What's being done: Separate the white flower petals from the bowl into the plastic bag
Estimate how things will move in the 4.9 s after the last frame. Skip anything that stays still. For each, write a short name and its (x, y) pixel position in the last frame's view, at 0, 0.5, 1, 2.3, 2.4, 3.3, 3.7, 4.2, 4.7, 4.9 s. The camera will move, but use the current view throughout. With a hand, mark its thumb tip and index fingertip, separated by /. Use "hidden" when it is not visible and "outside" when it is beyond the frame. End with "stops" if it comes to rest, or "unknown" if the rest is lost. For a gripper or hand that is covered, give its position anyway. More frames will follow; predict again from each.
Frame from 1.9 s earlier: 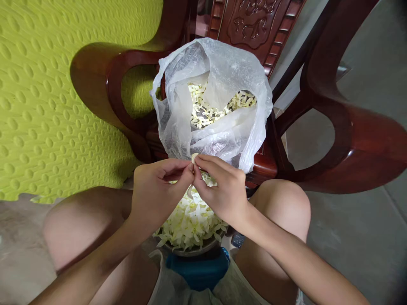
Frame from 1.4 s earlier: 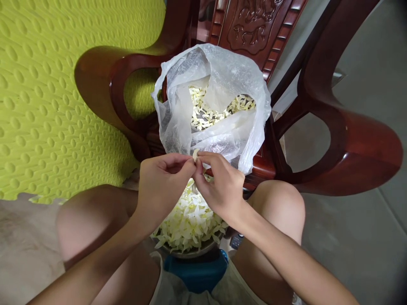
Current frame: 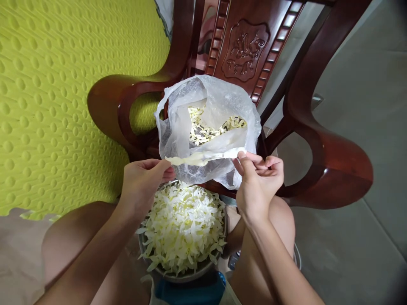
white flower petal cluster: (207, 158) (222, 148) (239, 177) (214, 191) (216, 189) (196, 198) (196, 194) (204, 195) (208, 200) (208, 196)
left hand: (175, 162)/(173, 164) (177, 152)/(176, 155) unknown
right hand: (246, 153)/(268, 166) (287, 144)/(310, 168) (254, 166)/(266, 176) (209, 187)/(206, 195) (215, 179)/(211, 187) (197, 192)/(198, 208) (198, 192)/(202, 202) (204, 191)/(218, 208) (217, 186)/(218, 204) (230, 184)/(227, 200)

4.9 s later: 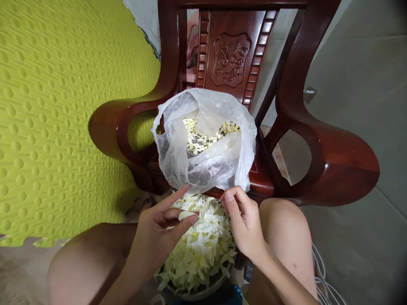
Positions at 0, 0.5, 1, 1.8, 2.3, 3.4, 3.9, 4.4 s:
white flower petal cluster: (205, 208) (202, 226) (229, 199) (214, 200) (222, 193) (225, 174) (273, 143) (220, 172)
thin white petal layer: hidden hidden hidden hidden hidden (201, 191) (182, 177) hidden
left hand: (198, 215)/(186, 186) (206, 224)/(194, 195) (177, 198)/(172, 189) (181, 231)/(181, 232) (192, 242)/(189, 248) (201, 190)/(188, 201) (179, 175)/(174, 188) unknown
right hand: (225, 194)/(225, 210) (200, 220)/(201, 226) (235, 185)/(235, 184) (223, 192)/(223, 191) (231, 200)/(218, 201) (229, 174)/(227, 178) (274, 146)/(270, 149) (217, 174)/(222, 176)

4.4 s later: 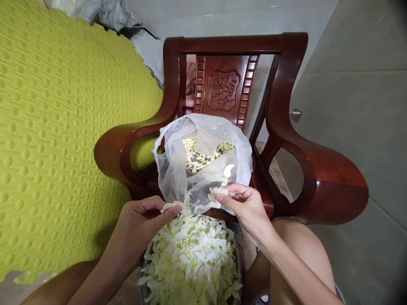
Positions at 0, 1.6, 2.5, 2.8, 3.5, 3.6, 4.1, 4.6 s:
white flower petal cluster: (218, 192) (219, 200) (219, 196) (209, 204) (223, 194) (224, 194) (203, 213) (206, 221)
thin white petal layer: hidden hidden (194, 210) (205, 211) (191, 258) (192, 284) hidden hidden
right hand: (215, 195)/(220, 196) (221, 203)/(239, 209) (212, 202)/(236, 207) (205, 205)/(227, 211) (230, 181)/(245, 197) (226, 182)/(241, 195) (199, 222)/(212, 224) (210, 224)/(216, 222)

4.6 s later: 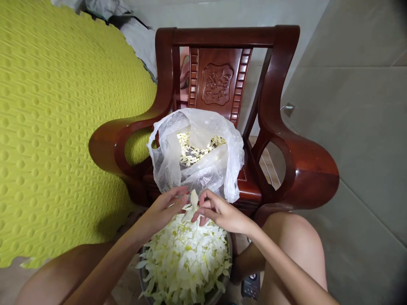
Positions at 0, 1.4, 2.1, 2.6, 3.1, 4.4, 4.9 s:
white flower petal cluster: (194, 206) (216, 175) (169, 199) (181, 200) (161, 199) hidden hidden
white flower with yellow center: hidden hidden hidden hidden hidden (172, 180) (176, 193)
left hand: (189, 196)/(192, 191) (161, 183)/(152, 178) (174, 194)/(161, 181) (187, 195)/(171, 180) (171, 187)/(166, 183) (177, 191)/(169, 168) (186, 201)/(175, 179)
right hand: (197, 208)/(203, 207) (221, 170)/(222, 174) (177, 204)/(176, 198) (184, 198)/(187, 200) (201, 196)/(200, 195) (177, 166)/(179, 170) (180, 177)/(184, 171)

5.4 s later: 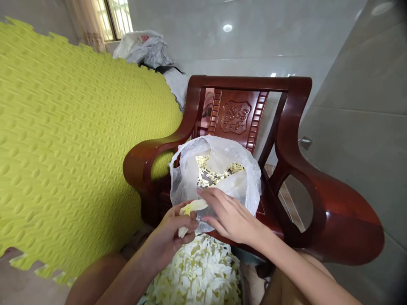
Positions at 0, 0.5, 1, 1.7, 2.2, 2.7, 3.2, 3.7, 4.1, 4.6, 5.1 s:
white flower with yellow center: (191, 211) (188, 215) (194, 223) (193, 217) (203, 218) (193, 225) (203, 222) (211, 215) (210, 216) (209, 225) (205, 209)
left hand: (197, 224)/(195, 206) (199, 223)/(192, 203) (180, 216)/(189, 211) (204, 227)/(195, 207) (205, 216)/(199, 237) (204, 214)/(192, 230) (201, 208)/(198, 223) (191, 219)/(197, 217) (191, 224)/(191, 234) (199, 240)/(193, 260) (207, 233)/(195, 234)
right hand: (204, 216)/(198, 192) (201, 212)/(200, 230) (199, 220)/(213, 234) (206, 201)/(216, 222) (206, 200)/(223, 219) (205, 224)/(215, 232) (208, 219)/(212, 241) (211, 212)/(210, 233) (205, 219)/(218, 234) (205, 233)/(215, 238) (201, 201)/(198, 216)

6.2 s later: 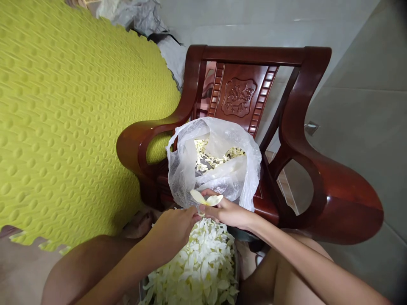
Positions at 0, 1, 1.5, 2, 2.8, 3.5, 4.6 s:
white flower with yellow center: (206, 202) (200, 207) (197, 206) (220, 180) (208, 205) (192, 200) (201, 194)
left hand: (194, 218)/(195, 224) (198, 197)/(182, 182) (203, 204)/(182, 189) (187, 188)/(171, 180) (187, 206)/(184, 193) (191, 194)/(190, 197) (204, 197)/(192, 205)
right hand: (196, 207)/(199, 203) (206, 202)/(211, 200) (199, 212)/(202, 210) (226, 172)/(226, 179) (204, 191)/(215, 180) (196, 189)/(202, 185) (200, 194)/(198, 198)

